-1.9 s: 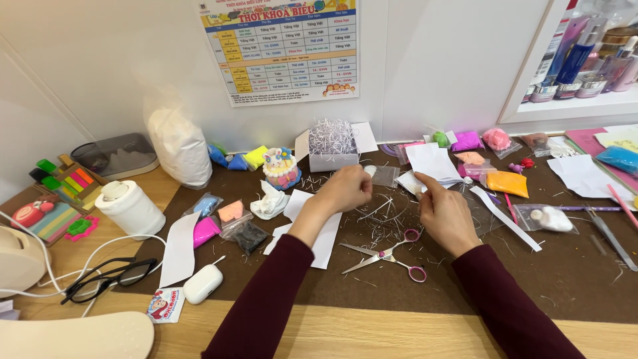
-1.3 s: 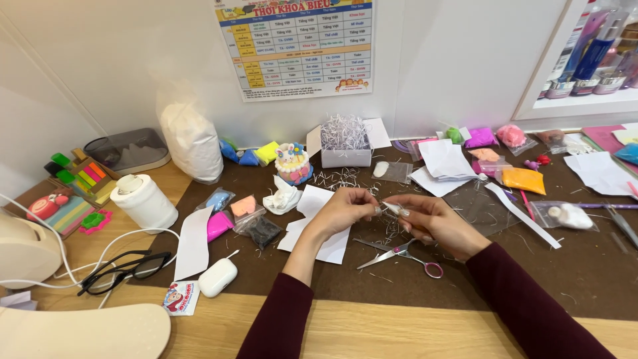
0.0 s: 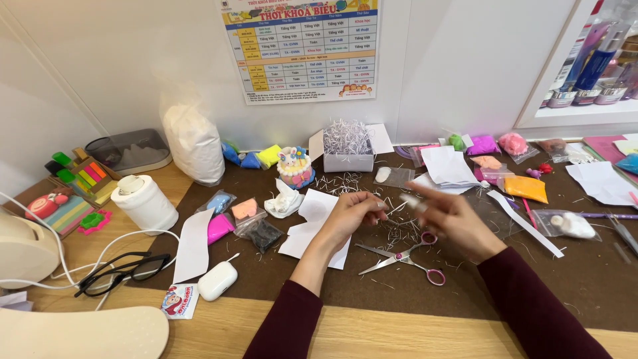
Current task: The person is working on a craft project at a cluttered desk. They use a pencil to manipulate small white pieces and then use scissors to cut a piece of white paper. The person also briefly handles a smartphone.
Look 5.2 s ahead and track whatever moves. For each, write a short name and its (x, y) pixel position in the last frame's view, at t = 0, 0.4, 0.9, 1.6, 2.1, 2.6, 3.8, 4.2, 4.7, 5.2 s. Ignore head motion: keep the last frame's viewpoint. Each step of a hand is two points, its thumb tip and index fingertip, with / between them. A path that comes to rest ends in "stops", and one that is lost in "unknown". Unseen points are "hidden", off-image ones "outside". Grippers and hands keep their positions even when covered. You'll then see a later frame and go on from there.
yellow pencil with white tip: (423, 211) hidden hidden (435, 211) (429, 236) (434, 227) hidden (424, 217) (425, 220) hidden
small bunch of thin white paper strips: hidden hidden (396, 212) (379, 181) (398, 193) (399, 198) (397, 201) (402, 197) (399, 202) (399, 206)
left hand: (382, 205)/(387, 208) (388, 210)/(391, 216) (350, 180)/(347, 167) (372, 186)/(372, 183) (388, 199)/(389, 196) (389, 205)/(392, 204) (386, 208)/(382, 213) (402, 197)/(399, 188) (398, 204)/(404, 204) (388, 201)/(395, 204)
right hand: (424, 212)/(408, 186) (426, 208)/(408, 189) (454, 195)/(439, 174) (430, 205)/(417, 189) (411, 209)/(398, 196) (422, 201)/(411, 184) (414, 213)/(403, 191) (420, 210)/(403, 196) (416, 211)/(403, 193) (476, 183)/(465, 156)

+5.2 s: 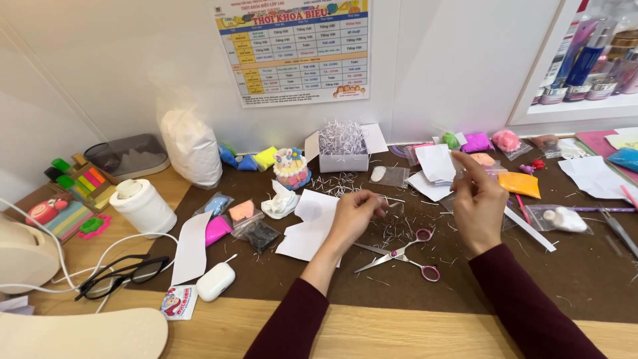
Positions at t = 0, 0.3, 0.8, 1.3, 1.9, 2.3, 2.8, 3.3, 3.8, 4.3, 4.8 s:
yellow pencil with white tip: hidden hidden hidden (423, 214) (414, 233) (421, 225) (430, 214) (415, 218) (415, 219) (415, 220) hidden
thin white paper shreds: hidden hidden hidden (395, 193) (385, 199) (381, 207) (387, 205) (394, 203) (386, 204) (390, 204) (340, 175)
left hand: (380, 200)/(386, 203) (340, 181)/(337, 163) (362, 179)/(364, 180) (397, 195)/(397, 192) (387, 202)/(390, 198) (380, 207)/(383, 210) (368, 202)/(377, 189) (389, 199)/(391, 197) (380, 203)/(385, 206) (388, 205)/(393, 207) (339, 174)/(338, 170)
right hand: (463, 180)/(451, 154) (458, 181)/(447, 157) (451, 184)/(435, 161) (413, 200)/(402, 180) (398, 209)/(387, 191) (419, 201)/(400, 187) (419, 196)/(405, 180) (407, 206)/(393, 192) (445, 186)/(433, 161) (408, 211)/(390, 196) (446, 191)/(429, 167)

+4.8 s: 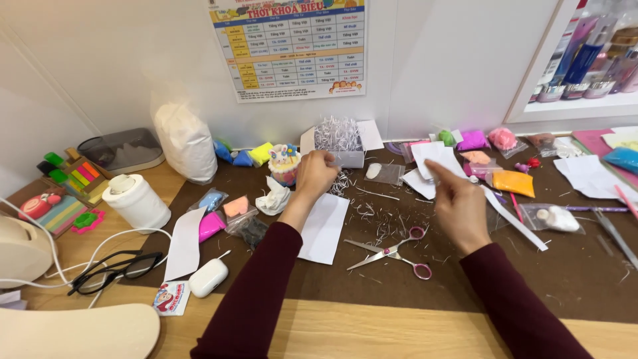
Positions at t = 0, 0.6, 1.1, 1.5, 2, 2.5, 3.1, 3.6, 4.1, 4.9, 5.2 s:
thin white paper shreds: hidden hidden (379, 193) (387, 191) (382, 198) (339, 178) hidden hidden hidden hidden hidden
long thin white paper strip: (379, 193) (379, 193) (379, 193) (379, 193) (379, 193) (379, 193) (379, 193) (379, 193) (379, 193) (387, 181) (393, 189)
left hand: (335, 166)/(335, 162) (364, 203)/(361, 204) (377, 193)/(382, 193) (380, 197)/(385, 197) (378, 201)/(383, 205) (348, 187)/(340, 166) (373, 250)/(377, 249) (371, 199)/(378, 192) (348, 179)/(349, 176) (380, 188)/(383, 192) (378, 192)/(382, 193)
right hand: (442, 185)/(425, 161) (435, 190)/(415, 169) (399, 201)/(385, 181) (401, 198)/(390, 181) (421, 193)/(400, 174) (440, 188)/(422, 165) (431, 191)/(413, 175) (434, 192)/(416, 176) (433, 193)/(415, 178) (400, 197)/(388, 180) (409, 192)/(397, 175)

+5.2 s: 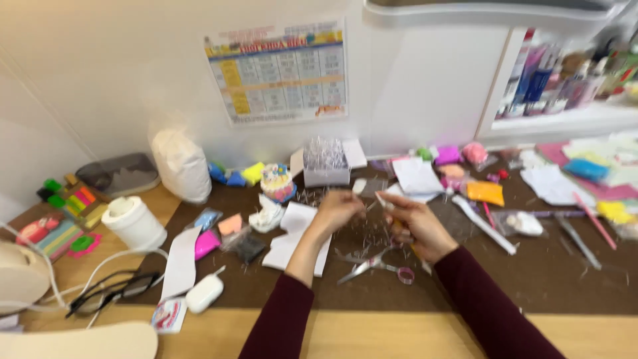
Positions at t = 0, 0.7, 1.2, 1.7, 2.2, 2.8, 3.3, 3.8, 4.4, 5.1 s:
long thin white paper strip: (371, 206) (371, 197) (371, 206) (365, 203) (372, 209) (379, 209) (372, 209) (368, 220) hidden hidden
left hand: (362, 210)/(366, 210) (368, 202)/(371, 201) (368, 213)/(370, 217) (363, 204)/(367, 204) (368, 210)/(371, 211) (377, 210)/(375, 210) (373, 210)/(379, 210) (371, 214)/(377, 216) (332, 196)/(337, 196) (355, 175)/(352, 163)
right hand: (390, 208)/(379, 193) (388, 206)/(378, 189) (397, 213)/(378, 200) (394, 212)/(388, 187) (429, 196)/(416, 177) (398, 215)/(382, 204) (388, 213)/(375, 201) (392, 209)/(374, 194) (414, 196)/(406, 172) (433, 189)/(427, 170)

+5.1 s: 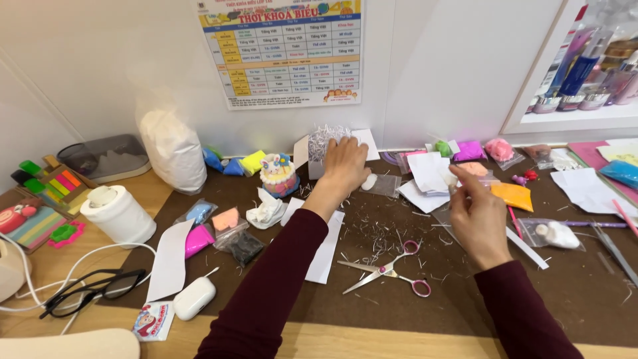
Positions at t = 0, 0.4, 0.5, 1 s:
left hand: (364, 168)/(361, 155) (350, 151)/(350, 152) (349, 148)/(352, 145) (396, 187)/(395, 183)
right hand: (455, 191)/(450, 169) (451, 192)/(443, 171) (454, 190)/(446, 169) (465, 218)/(448, 198)

